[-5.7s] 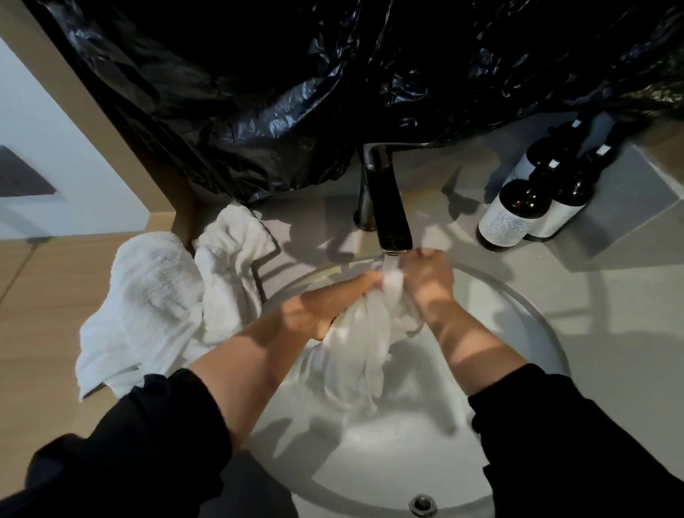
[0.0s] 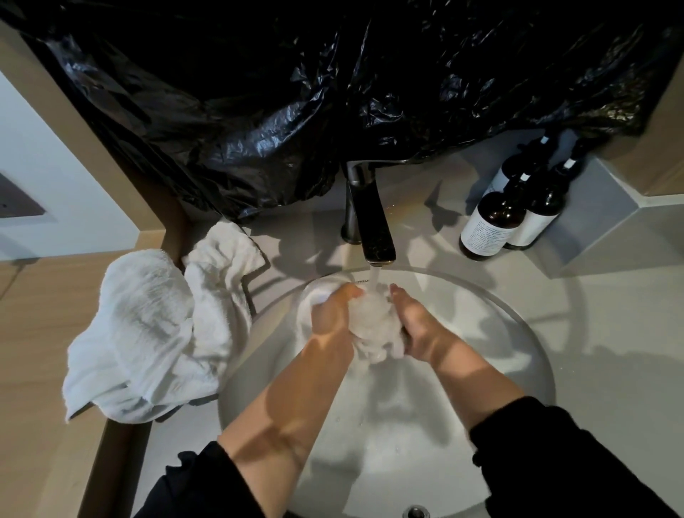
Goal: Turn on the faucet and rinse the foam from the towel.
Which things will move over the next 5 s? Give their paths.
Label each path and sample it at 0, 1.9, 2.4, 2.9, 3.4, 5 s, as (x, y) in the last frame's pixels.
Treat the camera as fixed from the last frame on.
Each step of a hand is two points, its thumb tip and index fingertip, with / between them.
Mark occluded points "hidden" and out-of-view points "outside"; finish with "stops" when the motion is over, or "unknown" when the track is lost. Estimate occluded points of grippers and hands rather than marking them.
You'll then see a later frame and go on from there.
wet white towel: (369, 320) (342, 337) (366, 328) (358, 337) (395, 323) (366, 322)
left hand: (362, 292)/(363, 295) (347, 277)/(357, 284) (370, 266)/(381, 277) (362, 270)/(373, 278) (371, 349)/(364, 300) (342, 260)/(365, 275)
right hand: (391, 287)/(366, 303) (374, 264)/(360, 283) (431, 267)/(408, 274) (374, 331)/(358, 311) (395, 315)/(379, 296) (386, 251)/(383, 268)

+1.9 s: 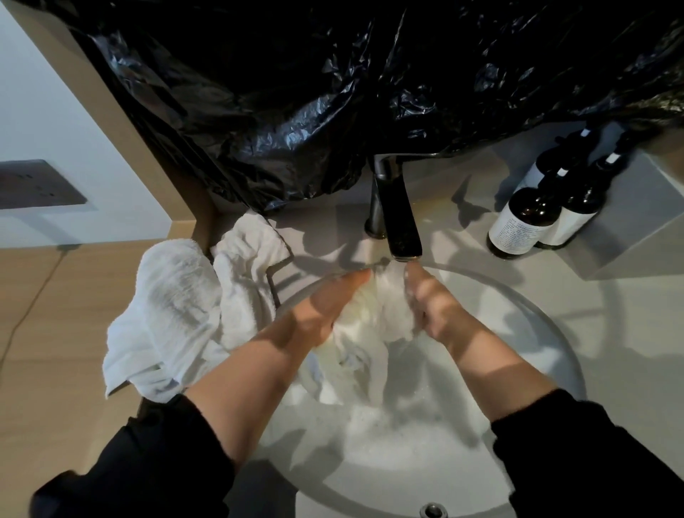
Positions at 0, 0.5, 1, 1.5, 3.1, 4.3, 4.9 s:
wet white towel: (363, 331) (388, 323) (380, 331) (419, 319) (388, 317) (412, 322) (362, 327)
left hand: (370, 272)/(381, 278) (395, 261)/(405, 272) (387, 264)/(398, 273) (393, 344)/(387, 295) (365, 254)/(388, 270) (410, 281)/(390, 263) (364, 314)/(347, 289)
right hand: (398, 259)/(383, 278) (457, 264)/(432, 271) (397, 326)/(381, 306) (420, 311)/(403, 291) (411, 247)/(407, 263) (426, 278)/(423, 274) (407, 272)/(390, 289)

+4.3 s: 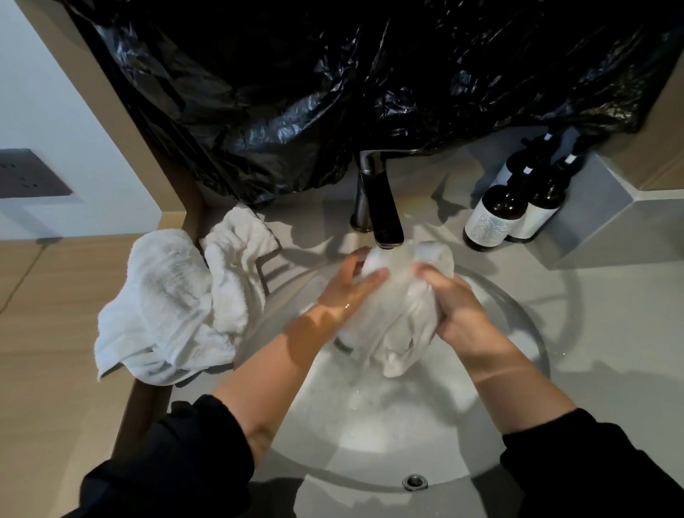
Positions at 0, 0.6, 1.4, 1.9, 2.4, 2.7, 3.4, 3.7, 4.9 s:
wet white towel: (395, 308) (349, 314) (334, 306) (329, 308) (331, 309) (333, 309) (331, 310) (339, 319) (359, 325)
left hand: (393, 269)/(375, 254) (350, 301)/(334, 279) (341, 306)/(322, 269) (328, 309)/(307, 279) (338, 307)/(312, 280) (338, 310)/(314, 276) (330, 306)/(313, 273) (346, 309)/(334, 278) (354, 255)/(353, 278)
right hand: (408, 266)/(405, 263) (390, 261)/(374, 279) (389, 344)/(387, 350) (389, 339)/(375, 330) (371, 332)/(369, 333) (372, 329)/(366, 323) (364, 298)/(369, 307) (365, 291)/(363, 290) (381, 264)/(365, 284)

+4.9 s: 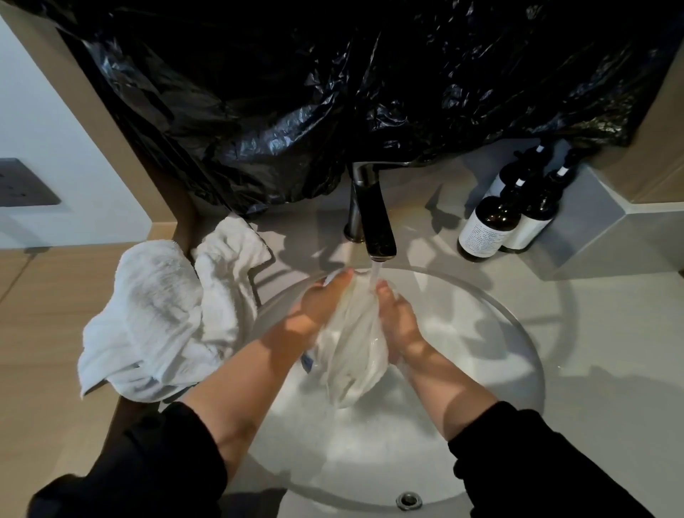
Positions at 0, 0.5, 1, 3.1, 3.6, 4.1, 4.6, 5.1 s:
wet white towel: (353, 336) (373, 331) (365, 318) (356, 321) (363, 319) (371, 317) (381, 309) (367, 342)
left hand: (347, 266)/(347, 289) (378, 271)/(373, 275) (321, 277)/(331, 280) unknown
right hand: (375, 275)/(359, 295) (401, 261)/(376, 282) (413, 277)/(389, 296) (366, 288)/(362, 286) unknown

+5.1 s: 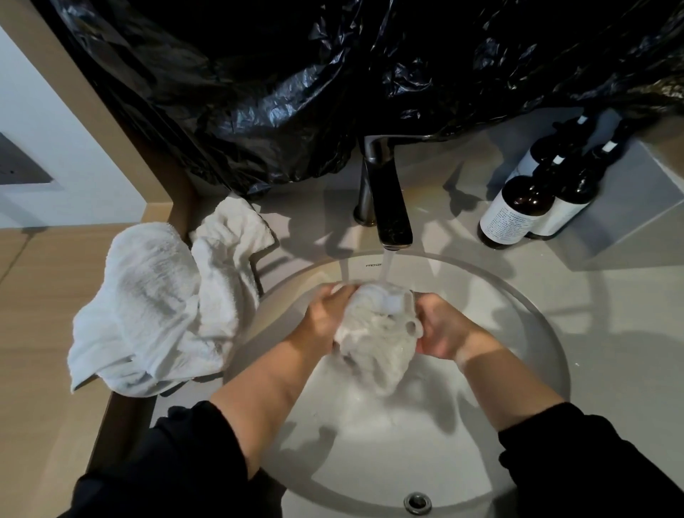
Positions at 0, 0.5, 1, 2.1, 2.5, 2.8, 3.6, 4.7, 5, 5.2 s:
wet white towel: (376, 334) (380, 314) (374, 329) (377, 336) (372, 324) (387, 324) (386, 314) (403, 290) (393, 313) (393, 300)
left hand: (360, 283)/(372, 289) (366, 270)/(365, 270) (364, 270)/(373, 294) (370, 284)/(374, 299) (361, 282)/(372, 293) (377, 269)/(374, 288) (388, 273)/(383, 274) (352, 260)/(377, 274) (372, 275)/(384, 286) (356, 272)/(376, 283)
right hand: (397, 297)/(377, 302) (395, 264)/(387, 280) (381, 272)/(384, 282) (404, 277)/(381, 310) (400, 293)/(390, 296) (403, 272)/(392, 292) (402, 267)/(399, 283) (434, 246)/(425, 250) (408, 258)/(400, 289) (437, 245)/(423, 273)

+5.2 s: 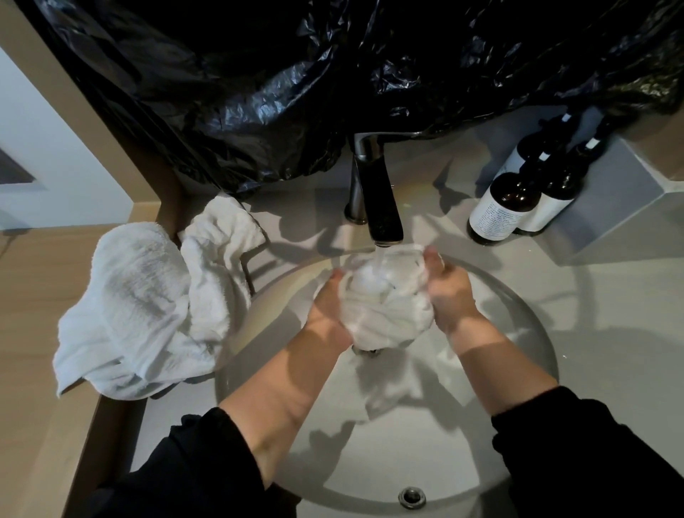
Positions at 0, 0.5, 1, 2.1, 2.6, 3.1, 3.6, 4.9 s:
wet white towel: (385, 297) (372, 301) (429, 318) (411, 336) (392, 305) (421, 318) (419, 297) (355, 324)
left hand: (347, 270)/(367, 280) (362, 272)/(371, 292) (403, 335)/(378, 260) (422, 253)/(408, 229) (325, 317)/(307, 293) (428, 380)/(373, 270) (395, 342)/(393, 313) (378, 302)/(381, 295)
right hand: (428, 242)/(414, 269) (389, 245)/(395, 267) (417, 241)/(410, 265) (446, 409)/(409, 361) (455, 315)/(453, 276) (435, 255)/(430, 212) (490, 259)/(454, 233) (423, 259)/(383, 268)

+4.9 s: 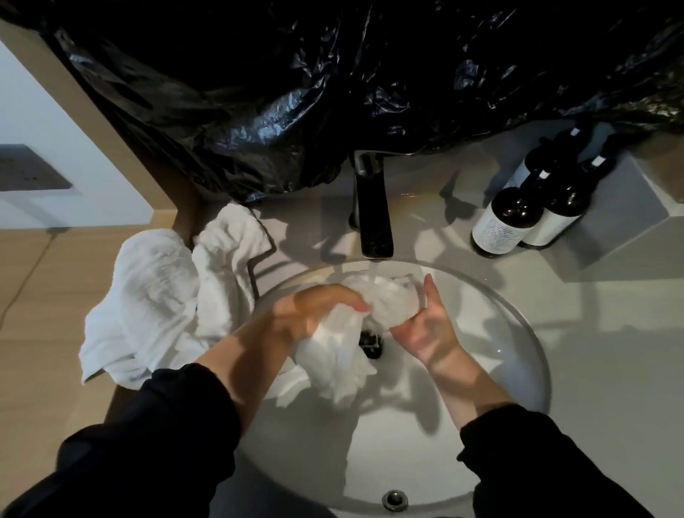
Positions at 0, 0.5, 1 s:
wet white towel: (351, 331) (309, 344) (328, 337)
left hand: (370, 313)/(376, 306) (340, 332)/(348, 329) (361, 313)/(372, 307)

